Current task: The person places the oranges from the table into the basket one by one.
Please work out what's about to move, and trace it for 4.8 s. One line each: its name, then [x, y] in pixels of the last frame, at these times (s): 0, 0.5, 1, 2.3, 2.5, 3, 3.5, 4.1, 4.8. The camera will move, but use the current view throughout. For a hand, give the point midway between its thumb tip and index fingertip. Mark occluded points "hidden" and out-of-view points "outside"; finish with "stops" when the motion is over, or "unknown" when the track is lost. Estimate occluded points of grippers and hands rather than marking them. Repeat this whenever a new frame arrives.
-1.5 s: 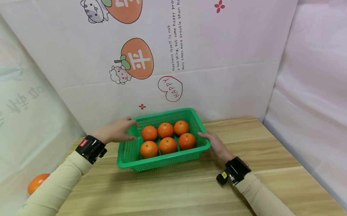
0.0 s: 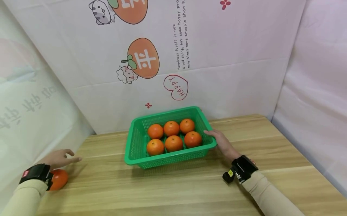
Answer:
orange: [56, 179] [56, 179] [58, 179] [60, 178] [66, 172] [89, 158] [102, 149] [118, 147] [133, 144]
left hand: [80, 157] [76, 165] [77, 174] [75, 177] [81, 172] [102, 160] [115, 151] [130, 147] [145, 148]

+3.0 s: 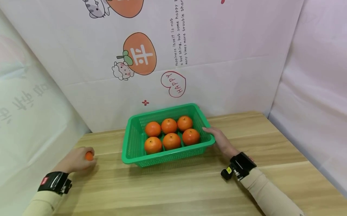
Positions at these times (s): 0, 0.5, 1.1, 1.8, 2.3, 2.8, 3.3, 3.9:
orange: [85, 158] [98, 148] [114, 146] [130, 144] [140, 134] [150, 126] [154, 125] [160, 127]
left hand: [98, 159] [111, 150] [127, 146] [142, 147] [152, 136] [162, 129] [166, 128] [170, 129]

